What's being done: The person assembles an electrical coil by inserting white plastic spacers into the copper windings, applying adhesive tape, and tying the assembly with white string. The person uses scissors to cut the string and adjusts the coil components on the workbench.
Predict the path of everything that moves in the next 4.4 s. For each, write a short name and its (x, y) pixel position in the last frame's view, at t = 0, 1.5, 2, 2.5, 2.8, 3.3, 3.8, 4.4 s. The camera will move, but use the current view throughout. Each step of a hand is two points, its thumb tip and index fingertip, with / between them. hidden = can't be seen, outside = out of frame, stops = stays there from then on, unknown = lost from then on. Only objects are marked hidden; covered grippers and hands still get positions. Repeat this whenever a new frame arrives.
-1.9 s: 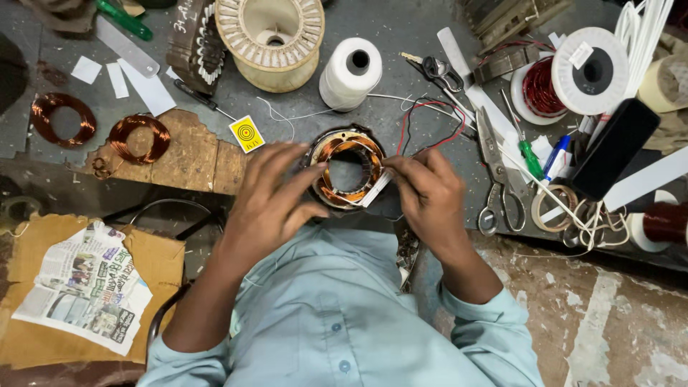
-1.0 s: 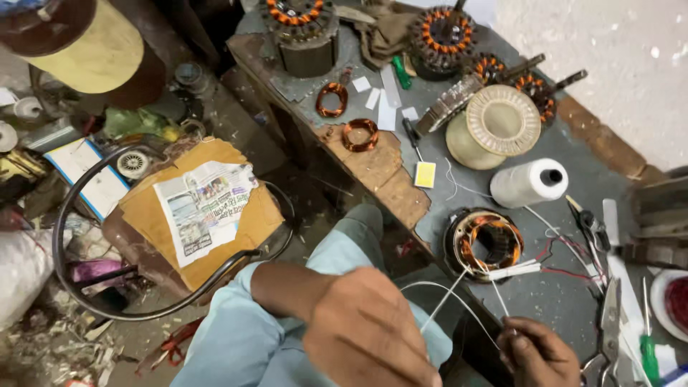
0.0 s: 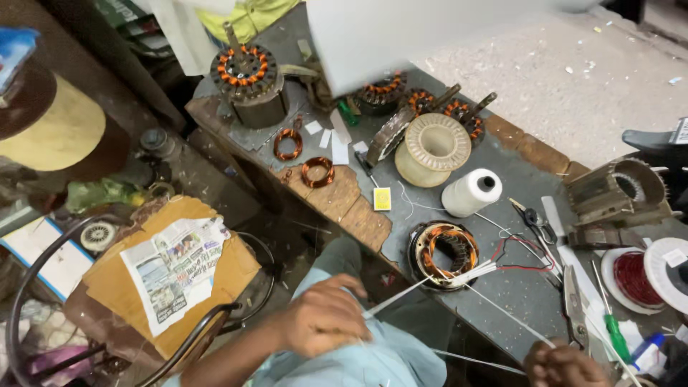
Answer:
length of white lacing string: (398, 297) (435, 332) (428, 310) (428, 302) (435, 307) (437, 301) (430, 293) (429, 299)
left hand: (357, 339)/(362, 336) (431, 369)/(429, 355) (417, 313)/(421, 305) (416, 293)/(422, 285) (415, 324)/(420, 315) (417, 302)/(422, 296) (416, 296)/(426, 290) (421, 299)/(423, 270)
right hand: (552, 353)/(546, 351) (433, 335)/(434, 316) (427, 327)/(433, 327) (433, 317)/(439, 313) (469, 324)/(467, 323) (454, 329)/(446, 323) (439, 316)/(432, 297) (429, 311)/(433, 300)

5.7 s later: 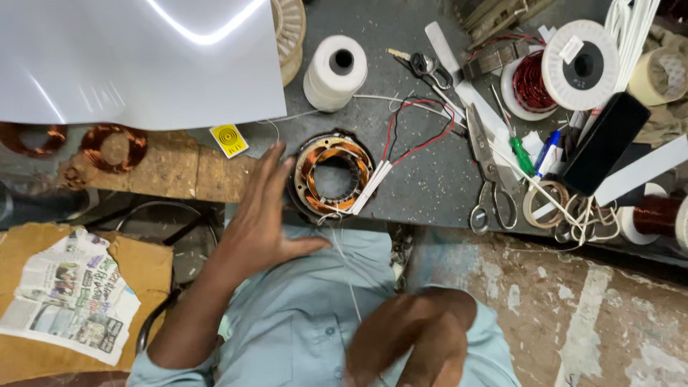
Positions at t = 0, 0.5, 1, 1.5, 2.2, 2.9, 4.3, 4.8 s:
copper-wound motor stator with lead wires: (332, 175) (353, 196) (351, 192) (337, 172) (336, 167) stops
length of white lacing string: (346, 263) (371, 197) (371, 191) (372, 218) (364, 263) (353, 212) (334, 270) (380, 219)
left hand: (322, 244)/(283, 161) (343, 236)/(344, 203) (344, 237)/(340, 185) (326, 222)/(310, 159) (338, 220)/(332, 195) (338, 217)/(338, 202) (342, 210)/(340, 196) (335, 210)/(350, 174)
right hand: outside/(413, 378) (416, 206)/(398, 194) (390, 238)/(369, 220) (382, 257)/(399, 250) (442, 372)/(418, 367) (360, 226)/(365, 220) outside (396, 166)/(374, 155)

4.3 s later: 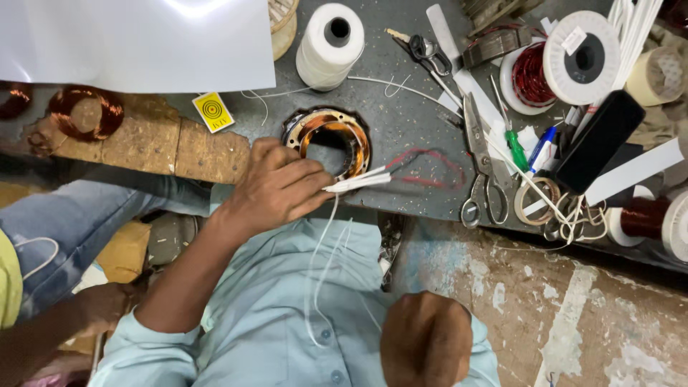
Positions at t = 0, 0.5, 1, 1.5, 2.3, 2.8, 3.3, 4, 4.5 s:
copper-wound motor stator with lead wires: (327, 147) (328, 149) (329, 148) (332, 137) (327, 132) (328, 143) stops
length of white lacing string: (320, 253) (371, 205) (364, 207) (349, 221) (316, 253) (376, 228) (347, 200) (355, 220) (357, 238)
left hand: (332, 195)/(331, 179) (325, 195)/(343, 157) (327, 188)/(342, 159) (322, 182)/(343, 170) (313, 169)/(335, 158) (312, 183)/(336, 173) (322, 186)/(335, 174) (346, 196)/(335, 178) (338, 190)/(332, 175)
right hand: outside (391, 151)/(368, 138) (368, 176)/(354, 163) (374, 222)/(372, 213) (378, 381)/(372, 379) (402, 269)/(391, 272) (347, 209)/(347, 204) (366, 237)/(357, 234) (373, 336)/(387, 312)

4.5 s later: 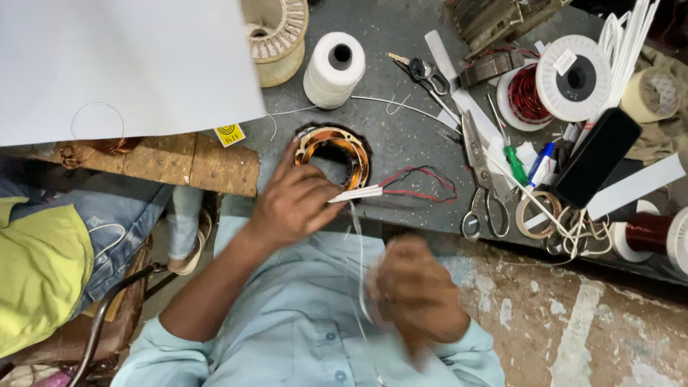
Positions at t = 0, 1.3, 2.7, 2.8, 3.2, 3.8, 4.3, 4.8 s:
copper-wound motor stator with lead wires: (331, 161) (350, 188) (331, 161) (330, 162) (332, 166) (334, 162) (331, 166) (334, 168)
length of white lacing string: (359, 247) (371, 193) (359, 270) (360, 271) (391, 267) (370, 233) (366, 243) (362, 225)
left hand: (343, 203)/(337, 188) (345, 234)/(358, 198) (335, 208)/(336, 193) (336, 211)/(336, 195) (333, 214)/(337, 199) (335, 210)/(341, 198) (349, 220)/(335, 196) (354, 218)/(339, 204)
right hand: (373, 343)/(387, 319) (411, 213)/(395, 199) (400, 373)/(402, 381) outside (408, 300)/(404, 300) (397, 257)/(382, 252) (377, 244)/(366, 248) (376, 239)/(373, 247)

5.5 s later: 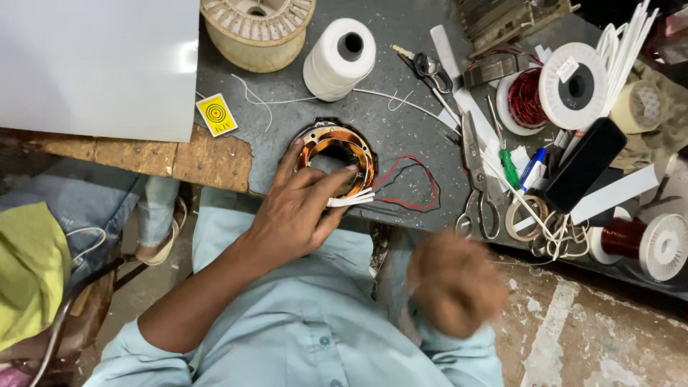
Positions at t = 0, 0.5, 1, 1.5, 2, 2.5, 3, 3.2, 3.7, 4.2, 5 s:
length of white lacing string: (376, 220) (362, 217) (371, 207) (343, 208) (365, 254) (367, 274) (349, 216) (342, 203) (349, 216) (340, 224) (290, 306)
left hand: (344, 207)/(348, 168) (347, 215)/(323, 181) (345, 203)/(349, 155) (342, 194)/(344, 141) (342, 190)/(331, 131) (338, 192)/(329, 138) (338, 202)/(333, 152) (338, 200)/(333, 176) (334, 207)/(330, 194) (324, 216)/(338, 185) (306, 225)/(320, 189)
right hand: (424, 254)/(421, 252) (374, 179)/(361, 168) (332, 231)/(360, 214) (357, 235)/(344, 228) (404, 366)/(412, 359) (414, 313)/(435, 315) (366, 266)/(368, 261) (345, 221)/(352, 217) (371, 240)/(358, 239) (301, 236)/(296, 233) (321, 242)/(321, 239)

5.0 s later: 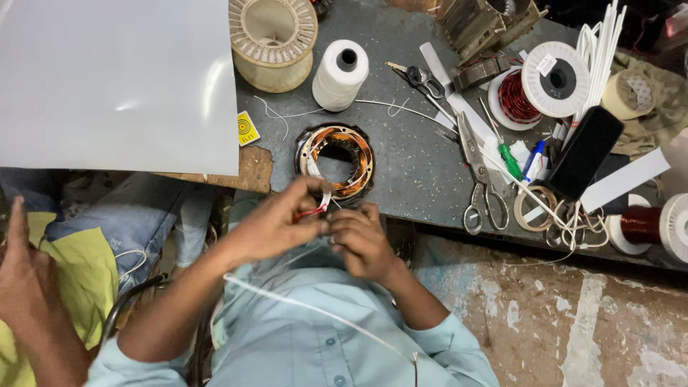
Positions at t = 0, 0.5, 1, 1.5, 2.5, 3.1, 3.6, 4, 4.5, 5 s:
length of white lacing string: (312, 306) (361, 235) (327, 232) (364, 208) (361, 247) (357, 250) (352, 224) (362, 219) (356, 221) (317, 241)
left hand: (322, 225)/(333, 192) (318, 196)/(333, 183) (322, 209)/(350, 195) (323, 203)/(336, 173) (311, 198)/(338, 186) (313, 202)/(339, 188) (321, 207)/(338, 193) (321, 207)/(338, 194) (326, 213)/(333, 198) (311, 211)/(331, 196)
right hand: (338, 245)/(338, 242) (388, 274)/(391, 255) (430, 280)/(431, 285) (381, 174)/(363, 160) (423, 366)/(427, 365) (403, 339)/(383, 333) (366, 251)/(374, 240) (383, 235)/(374, 237) (373, 238)/(371, 243) (409, 302)/(403, 300)

